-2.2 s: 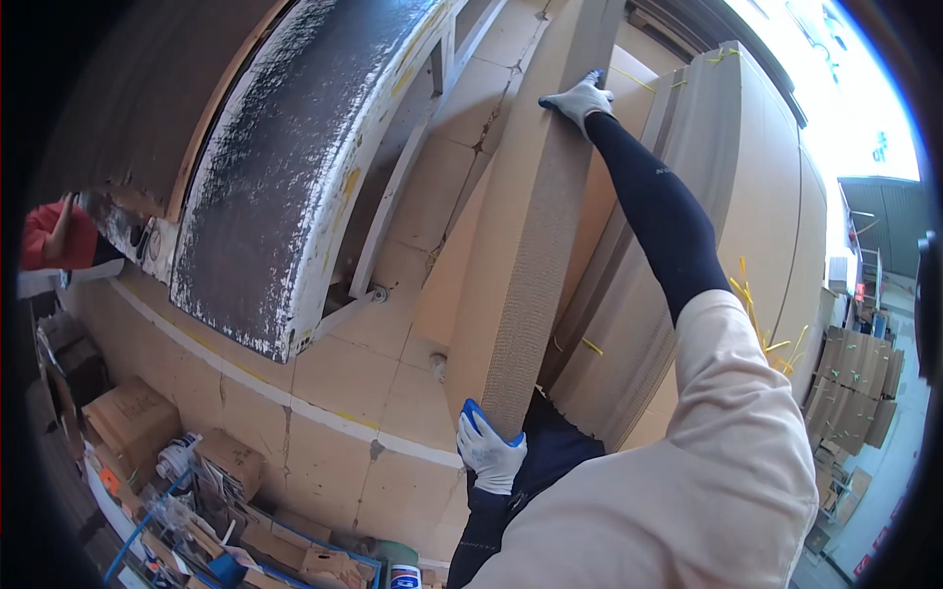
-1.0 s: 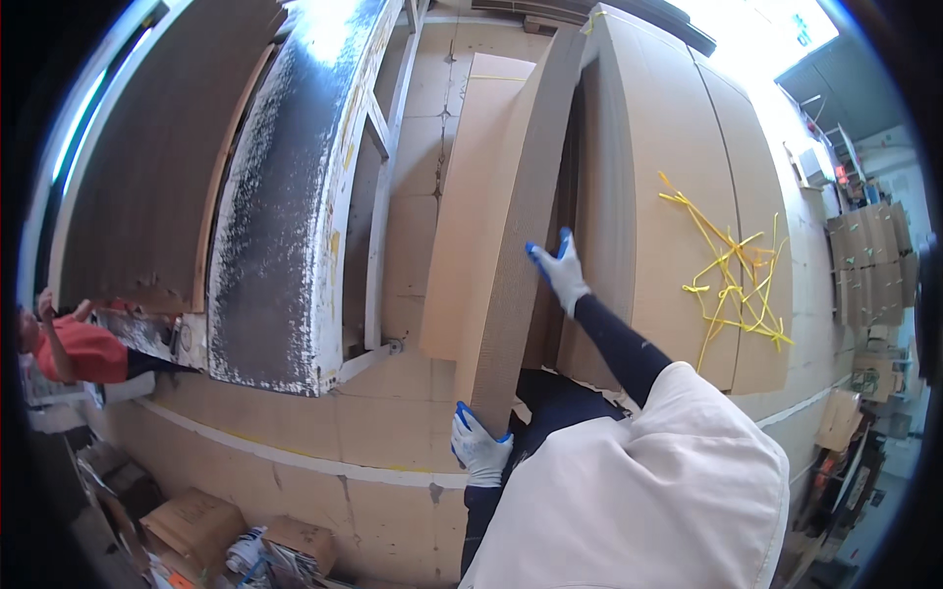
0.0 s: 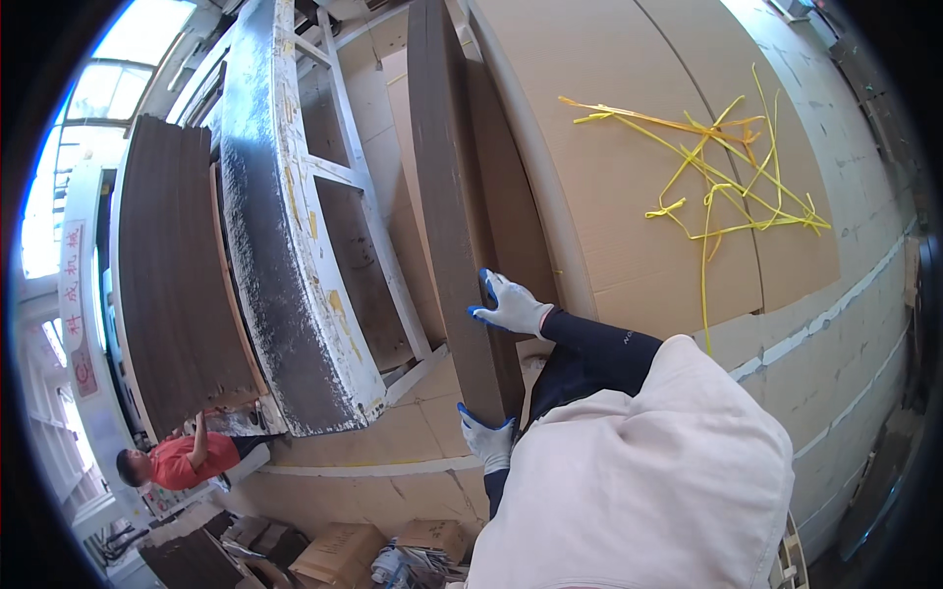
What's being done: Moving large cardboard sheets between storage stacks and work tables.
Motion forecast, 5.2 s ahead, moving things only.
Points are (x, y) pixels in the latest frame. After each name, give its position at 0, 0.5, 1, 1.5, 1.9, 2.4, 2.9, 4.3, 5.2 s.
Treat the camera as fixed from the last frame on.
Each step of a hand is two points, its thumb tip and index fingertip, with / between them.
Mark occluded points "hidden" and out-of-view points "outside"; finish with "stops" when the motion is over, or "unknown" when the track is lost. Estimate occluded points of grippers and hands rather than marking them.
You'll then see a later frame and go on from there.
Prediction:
bundle of long brown cardboard sheets: (457, 221) (466, 213) (472, 296) (467, 257) (454, 206) (460, 218) (448, 232) (479, 234) (471, 236)
left hand: (512, 416)/(456, 405) (522, 400)/(467, 394) (495, 449)/(502, 424) (477, 448)/(482, 423) (518, 399)/(462, 399) (514, 413)/(465, 410) (514, 399)/(463, 396) (530, 402)/(478, 391) (532, 416)/(483, 408)
right hand: (475, 312)/(487, 266) (520, 340)/(461, 356) (515, 328)/(458, 343) (514, 332)/(465, 351) (506, 349)/(457, 363) (497, 363)/(455, 378) (505, 350)/(461, 361) (528, 367)/(465, 371) (510, 232)/(452, 247)

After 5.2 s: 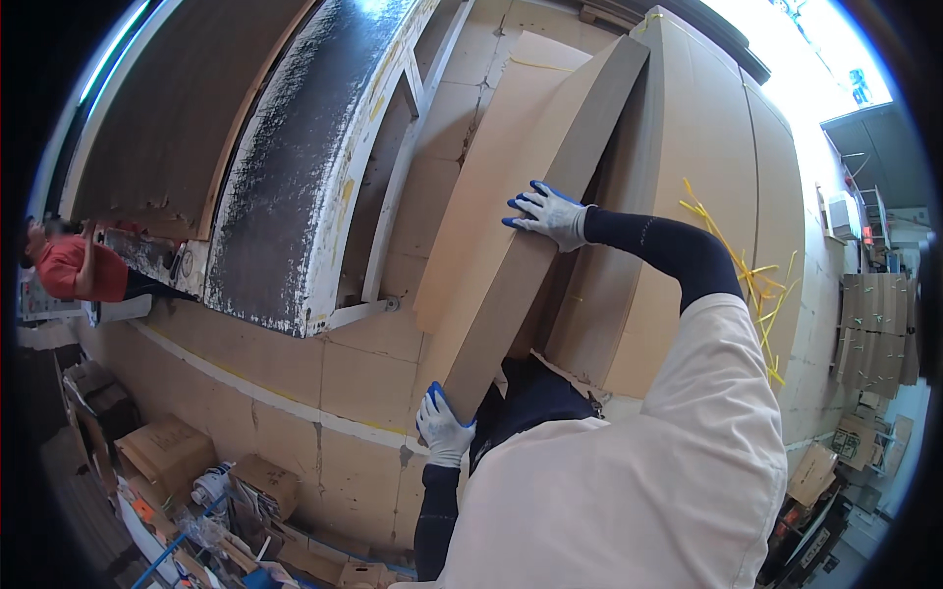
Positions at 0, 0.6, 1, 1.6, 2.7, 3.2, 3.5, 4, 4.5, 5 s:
bundle of long brown cardboard sheets: (528, 221) (544, 218) (530, 226) (535, 227) (524, 231) (542, 223) (541, 227) (548, 239) (552, 226) (547, 224)
left hand: (473, 414)/(433, 383) (451, 420)/(418, 382) (453, 417)/(415, 376) (472, 418)/(425, 375) (469, 393)/(414, 359) (484, 395)/(440, 361) (485, 393)/(442, 358) (494, 394)/(439, 359) (496, 383)/(450, 352) (496, 384)/(451, 353)
right hand: (558, 241)/(506, 219) (556, 245)/(516, 231) (553, 244)/(499, 214) (529, 359)/(527, 310) (526, 374)/(531, 327) (528, 377)/(531, 333) (519, 384)/(516, 342) (532, 384)/(529, 343) (526, 367)/(525, 332) (567, 314)/(569, 285)

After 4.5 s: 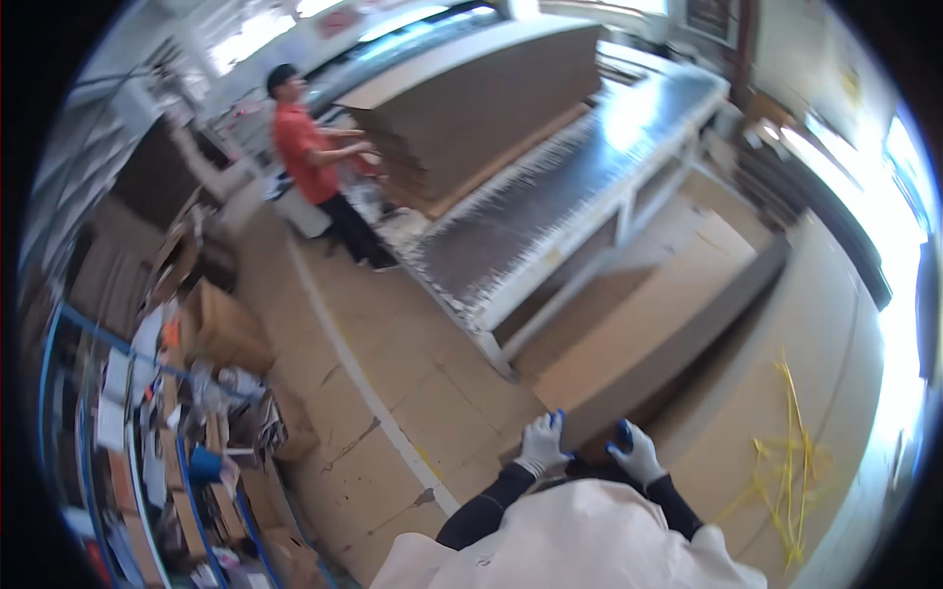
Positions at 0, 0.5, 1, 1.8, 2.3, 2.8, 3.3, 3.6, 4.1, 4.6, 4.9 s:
left hand: (574, 455)/(558, 410) (573, 457)/(558, 410) (573, 455)/(556, 411) (561, 457)/(544, 413) (555, 453)/(540, 407) (556, 452)/(541, 407) (555, 452)/(541, 407) (554, 451)/(541, 406) (556, 451)/(541, 407) (555, 452)/(542, 408) (570, 455)/(555, 412)
right hand: (608, 447)/(621, 421) (660, 420)/(671, 400) (690, 415)/(704, 399) (675, 413)/(691, 400) stops

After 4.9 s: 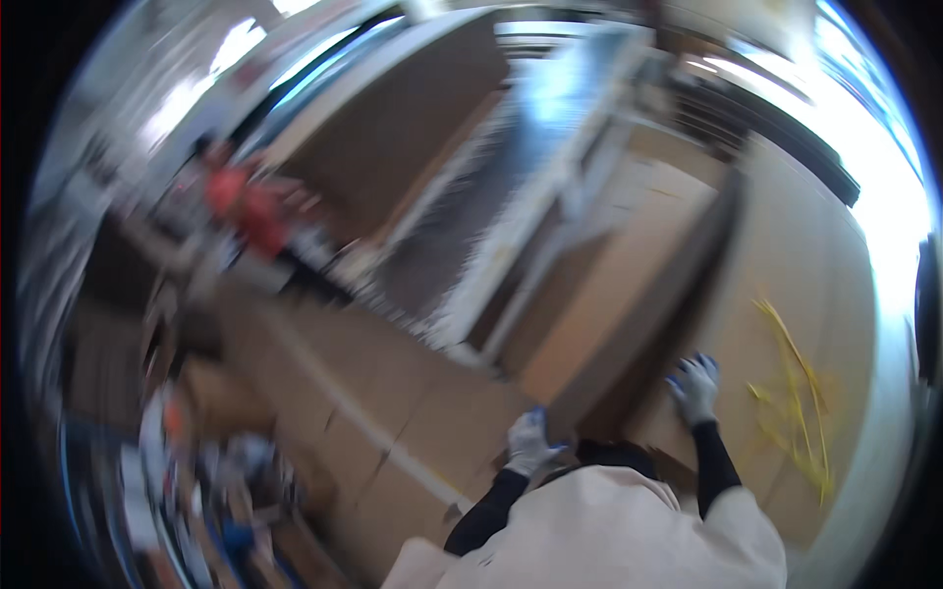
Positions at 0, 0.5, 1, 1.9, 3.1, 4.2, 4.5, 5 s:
bundle of long brown cardboard sheets: (656, 317) (631, 324) stops

